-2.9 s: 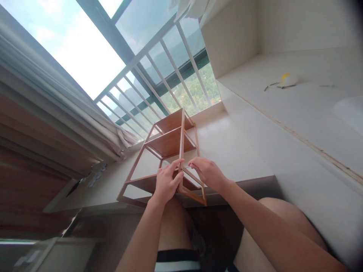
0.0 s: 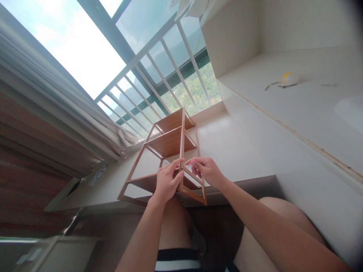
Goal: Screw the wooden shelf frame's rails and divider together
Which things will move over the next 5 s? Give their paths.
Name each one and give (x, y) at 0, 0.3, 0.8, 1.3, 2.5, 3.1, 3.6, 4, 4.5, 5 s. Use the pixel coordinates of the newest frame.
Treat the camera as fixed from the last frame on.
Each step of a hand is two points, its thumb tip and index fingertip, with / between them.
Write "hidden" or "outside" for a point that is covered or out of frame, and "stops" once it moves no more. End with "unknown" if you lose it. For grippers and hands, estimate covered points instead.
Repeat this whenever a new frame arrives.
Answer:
right hand: (191, 162)/(186, 167) (192, 162)/(194, 170) (191, 161)/(199, 173) (192, 165)/(195, 171) (189, 169)/(190, 172) (192, 162)/(195, 177) (191, 165)/(192, 168) (191, 166)/(189, 168) (191, 161)/(194, 177) (192, 161)/(194, 173)

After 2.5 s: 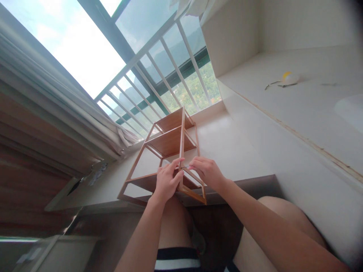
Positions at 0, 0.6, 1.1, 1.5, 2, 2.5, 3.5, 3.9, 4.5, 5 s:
right hand: (189, 168)/(190, 171) (192, 162)/(195, 176) (191, 164)/(192, 168) (191, 166)/(189, 168) (191, 161)/(194, 176) (191, 161)/(194, 173) (192, 164)/(187, 166) (192, 165)/(187, 167) (192, 166)/(189, 169) (191, 162)/(197, 175)

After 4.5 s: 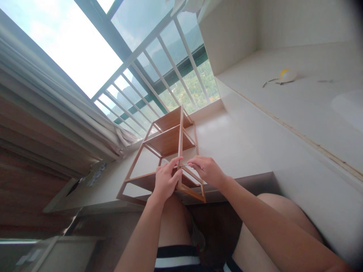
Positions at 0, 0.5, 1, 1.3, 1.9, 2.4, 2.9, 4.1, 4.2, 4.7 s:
small metal hex key: (188, 165) (189, 166) (189, 165) (189, 158) (188, 165) stops
right hand: (190, 165)/(187, 167) (189, 161)/(195, 174) (191, 161)/(198, 171) (195, 155)/(199, 166) (190, 165)/(193, 168) (189, 164)/(195, 173) (192, 163)/(200, 170) (190, 159)/(192, 169) (188, 162)/(194, 170) (190, 163)/(194, 167)

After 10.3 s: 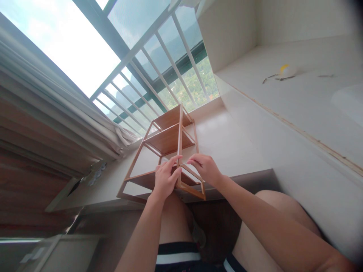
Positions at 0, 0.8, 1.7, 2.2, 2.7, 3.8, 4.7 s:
right hand: (189, 162)/(189, 165) (188, 166)/(189, 166) (188, 166)/(188, 166) (187, 162)/(188, 168) (189, 160)/(187, 163) (187, 163)/(193, 168) (187, 162)/(197, 168)

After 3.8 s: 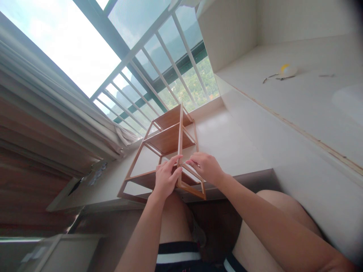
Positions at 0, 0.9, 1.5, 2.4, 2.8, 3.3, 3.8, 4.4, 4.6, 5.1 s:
right hand: (187, 162)/(194, 168) (187, 162)/(197, 168) (187, 162)/(199, 170) (188, 163)/(194, 167) (189, 163)/(191, 166) (188, 164)/(190, 166) (190, 164)/(191, 168) (191, 164)/(187, 166) (193, 163)/(186, 165) (193, 163)/(185, 163)

